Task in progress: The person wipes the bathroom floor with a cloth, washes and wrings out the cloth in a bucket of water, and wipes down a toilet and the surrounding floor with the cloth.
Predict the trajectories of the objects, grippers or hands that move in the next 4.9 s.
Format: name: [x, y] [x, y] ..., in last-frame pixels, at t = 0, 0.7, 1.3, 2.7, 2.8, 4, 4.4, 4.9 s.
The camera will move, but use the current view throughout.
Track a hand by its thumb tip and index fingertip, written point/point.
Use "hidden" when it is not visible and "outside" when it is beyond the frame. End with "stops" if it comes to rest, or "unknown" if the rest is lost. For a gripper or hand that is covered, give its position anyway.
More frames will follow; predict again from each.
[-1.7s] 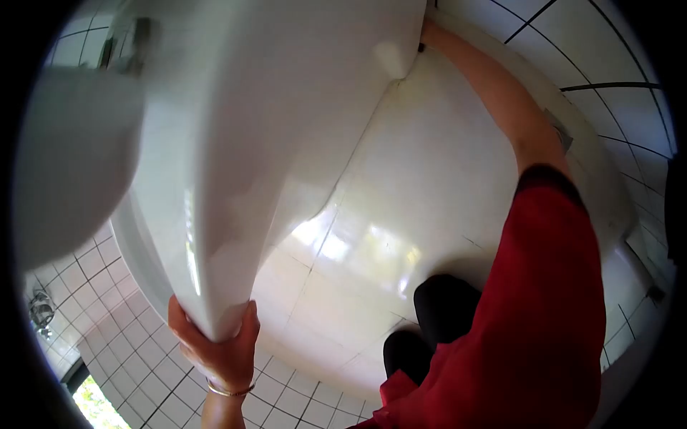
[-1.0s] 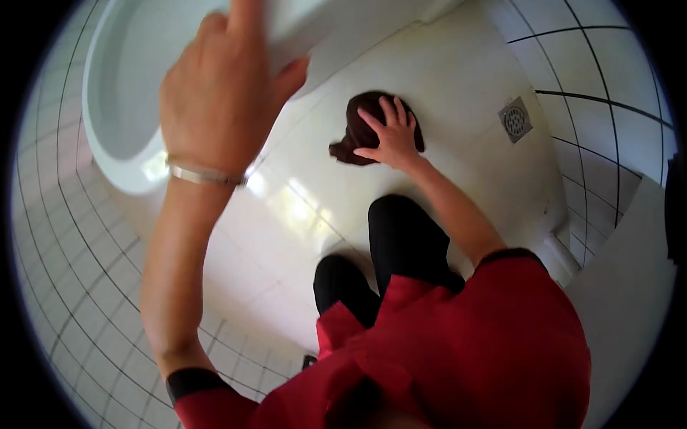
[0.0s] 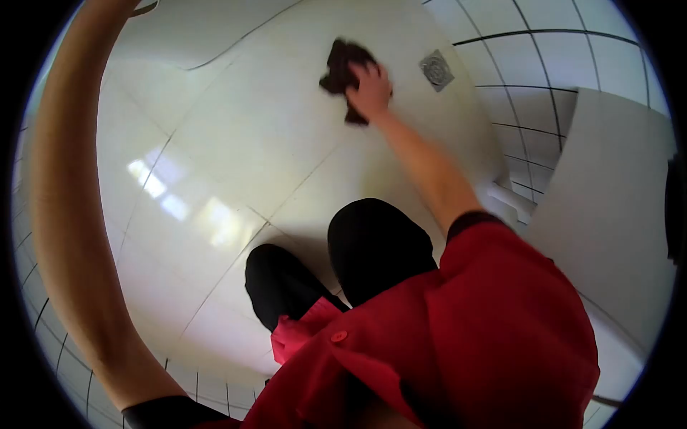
dark brown cloth: [348, 75] [474, 117] [420, 176] [309, 268] [315, 213] [220, 322] [247, 322] [283, 347]
steel wool scrubber: hidden [375, 230] [375, 230] [307, 351] [298, 380] [330, 378] [345, 377] hidden
right hand: [355, 104]/[356, 80] [477, 123]/[480, 107] [424, 192]/[430, 173] [326, 264]/[310, 261] [330, 207]/[322, 187] [228, 315]/[215, 322] [248, 320]/[235, 325] [290, 340]/[277, 348]

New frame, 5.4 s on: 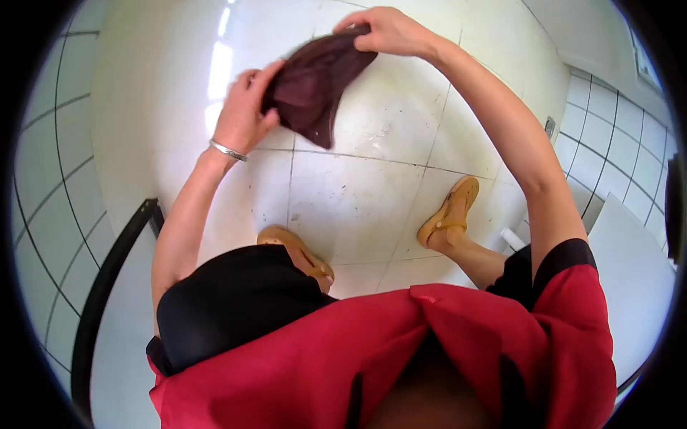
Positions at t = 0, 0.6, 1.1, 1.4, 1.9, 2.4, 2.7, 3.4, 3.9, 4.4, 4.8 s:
dark brown cloth: [317, 86] [411, 82] [421, 40] [402, 173] [463, 99] [445, 181] [424, 93] [462, 212] [507, 182] [500, 205] [486, 245]
left hand: [268, 108]/[277, 63] [349, 67]/[348, 57] [398, 48]/[417, 38] [369, 181]/[399, 171] [434, 110]/[450, 99] [437, 198]/[462, 196] [437, 76]/[449, 71] [467, 224]/[485, 214] [469, 110]/[483, 102] stops
right hand: [360, 45]/[345, 40] [456, 67]/[457, 68] [443, 63]/[443, 41] [415, 193]/[422, 171] [475, 107]/[474, 100] [449, 211]/[456, 194] [463, 248]/[472, 247] [470, 236]/[486, 228] [520, 185]/[527, 184] [501, 214]/[510, 212] [498, 247]/[504, 242]

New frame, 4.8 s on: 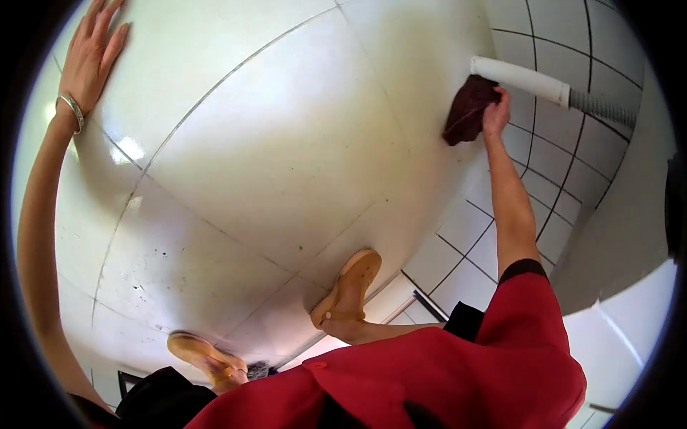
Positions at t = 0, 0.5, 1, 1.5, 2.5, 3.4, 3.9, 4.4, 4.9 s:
dark brown cloth: [469, 108] [474, 112] [482, 105] [478, 164] [474, 120] [461, 10] [454, 41] outside [202, 133]
left hand: [121, 27]/outside [123, 33]/[119, 7] [134, 25]/outside [135, 27]/outside [120, 24]/outside stops
right hand: [490, 100]/[495, 85] [488, 114]/[493, 104] [486, 99]/[489, 84] [479, 168]/[486, 167] [478, 103]/[490, 103] outside [471, 33]/[480, 35] outside [221, 145]/[181, 104]

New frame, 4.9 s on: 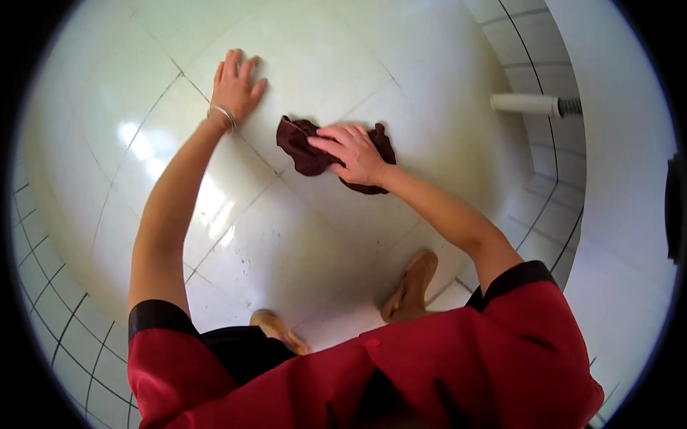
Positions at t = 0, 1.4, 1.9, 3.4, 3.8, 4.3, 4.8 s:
dark brown cloth: [327, 154] [416, 156] [479, 213] [419, 241] [413, 230] [413, 230] [460, 228]
left hand: [262, 85]/[255, 59] [384, 174]/[393, 168] [468, 208]/[475, 206] [410, 220]/[419, 220] [435, 170]/[433, 163] [437, 170]/[437, 161] [475, 218]/[476, 213]
right hand: [336, 163]/[318, 137] [435, 145]/[434, 138] [479, 236]/[491, 223] [421, 274]/[431, 254] [418, 274]/[431, 255] [418, 274]/[431, 254] [437, 252]/[452, 239]

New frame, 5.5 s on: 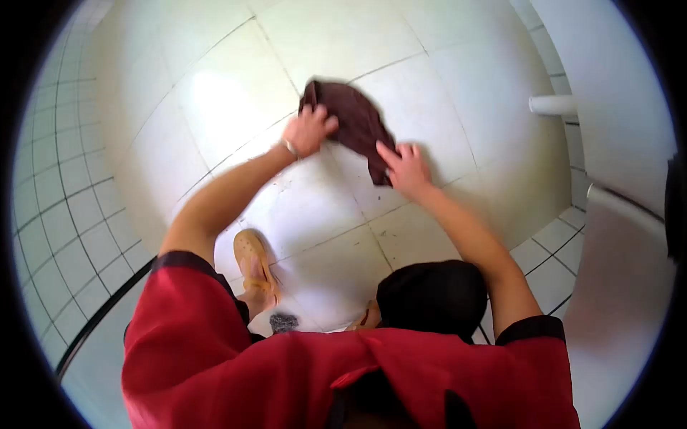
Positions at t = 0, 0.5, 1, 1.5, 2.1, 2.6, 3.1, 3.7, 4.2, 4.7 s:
dark brown cloth: [350, 120] [375, 118] [227, 119] [333, 215] [261, 124] [235, 224] [320, 241] [332, 207] [315, 244] [310, 256]
blue shaggy mop pad: hidden hidden [274, 361] [274, 361] [274, 361] [274, 361] [289, 361] [301, 360] [351, 402] [351, 393]
left hand: [320, 132]/[333, 124] [377, 88]/[379, 84] [215, 134]/[214, 123] [326, 237]/[320, 223] [244, 103]/[244, 96] [235, 239]/[228, 232] [292, 283]/[290, 262] [290, 343]/[276, 337] [313, 391]/[314, 387] [290, 285]/[281, 275]
right hand: [393, 174]/[379, 150] [387, 157]/[377, 130] [274, 120]/[251, 113] [381, 203]/[358, 200] [290, 151]/[267, 131] [254, 201]/[239, 209] [348, 212]/[322, 218] [356, 201]/[333, 200] [348, 212]/[323, 217] [349, 217]/[317, 222]

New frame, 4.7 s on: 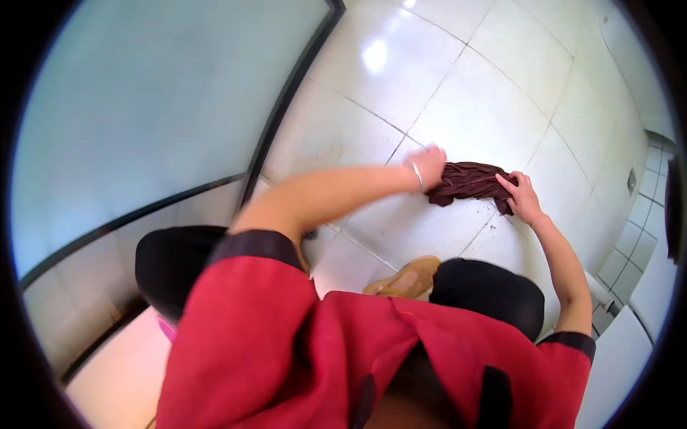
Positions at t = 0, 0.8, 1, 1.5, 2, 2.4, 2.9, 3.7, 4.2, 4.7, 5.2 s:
dark brown cloth: [470, 182] [354, 106] [387, 164] [325, 151] [450, 204] [464, 170] [500, 160] [507, 233] [488, 275] [480, 261] [442, 238]
blue shaggy mop pad: [271, 308] [291, 295] stops
left hand: [431, 176]/[433, 161] [329, 113]/[333, 107] [364, 189]/[367, 181] [299, 167]/[304, 157] [417, 233]/[421, 224] [427, 188]/[440, 172] [466, 156]/[478, 155] [501, 205]/[511, 212] [491, 258]/[495, 269] [490, 230]/[499, 249] [437, 215]/[458, 225]
right hand: [513, 199]/[499, 175] [403, 114]/[386, 100] [432, 153]/[413, 142] [364, 144]/[349, 135] [481, 188]/[467, 184] [503, 176]/[493, 163] [522, 165]/[523, 155] [518, 259]/[521, 253] [465, 297]/[473, 300] [464, 295]/[473, 292] [414, 268]/[436, 270]

